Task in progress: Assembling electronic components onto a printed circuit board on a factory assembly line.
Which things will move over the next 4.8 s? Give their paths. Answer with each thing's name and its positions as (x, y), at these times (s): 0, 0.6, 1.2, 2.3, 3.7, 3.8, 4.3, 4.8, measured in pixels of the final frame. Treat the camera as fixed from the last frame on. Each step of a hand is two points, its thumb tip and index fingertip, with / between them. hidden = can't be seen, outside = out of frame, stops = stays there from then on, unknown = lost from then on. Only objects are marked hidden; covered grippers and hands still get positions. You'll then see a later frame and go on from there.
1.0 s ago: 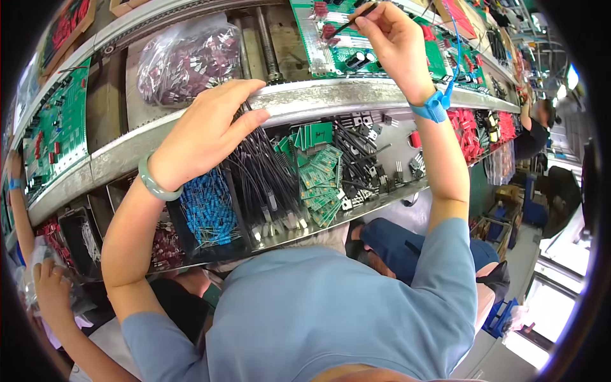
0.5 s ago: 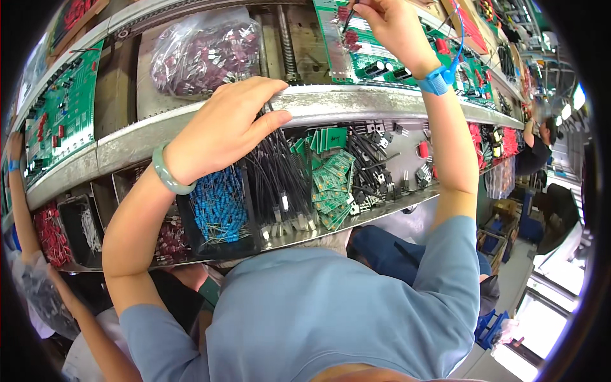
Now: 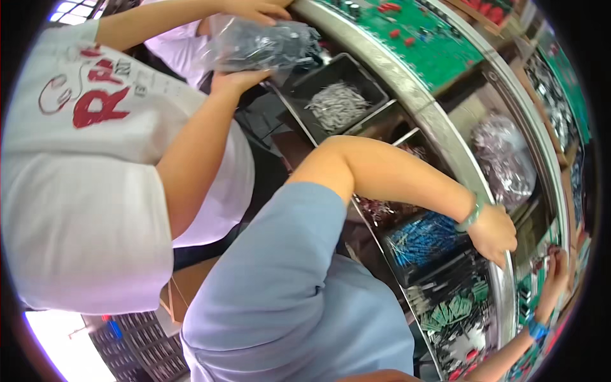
large green circuit board: (531, 286) (531, 286) (531, 286) (539, 287) (539, 316) stops
large green circuit board: (406, 33) (406, 33) (406, 33) (406, 33) (387, 12) (397, 12) (392, 25) (404, 47)
left hand: (496, 264)/(495, 243) (490, 252)/(497, 237) (489, 247)/(501, 234) (490, 244)/(505, 230) (412, 48)/(402, 38) (416, 51)/(404, 40) (431, 93)/(426, 93) (348, 20)/(337, 10)
right hand: (554, 251)/(553, 247) (535, 253)/(537, 251) (527, 266)/(530, 263) (516, 248)/(521, 244) (488, 153)/(488, 156) (467, 105)/(467, 111) (428, 67)/(431, 76) (450, 89)/(450, 84)

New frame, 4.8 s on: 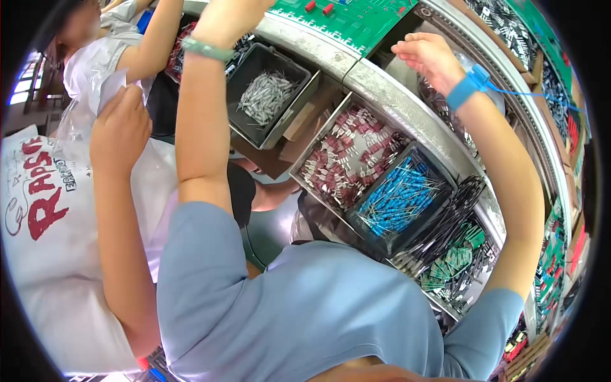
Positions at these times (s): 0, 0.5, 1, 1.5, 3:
large green circuit board: (339, 13) (329, 14) outside (379, 19) (484, 121)
black bin of white components: (265, 95) (270, 88) (268, 90) (270, 88) (439, 22)
left hand: (273, 4)/outside (243, 67)/(235, 62) (242, 70)/(235, 70) (242, 69)/(234, 71) outside
right hand: (396, 43)/(396, 39) (369, 30)/(370, 31) (366, 31)/(368, 35) (421, 72)/(426, 78) (516, 203)/(516, 196)

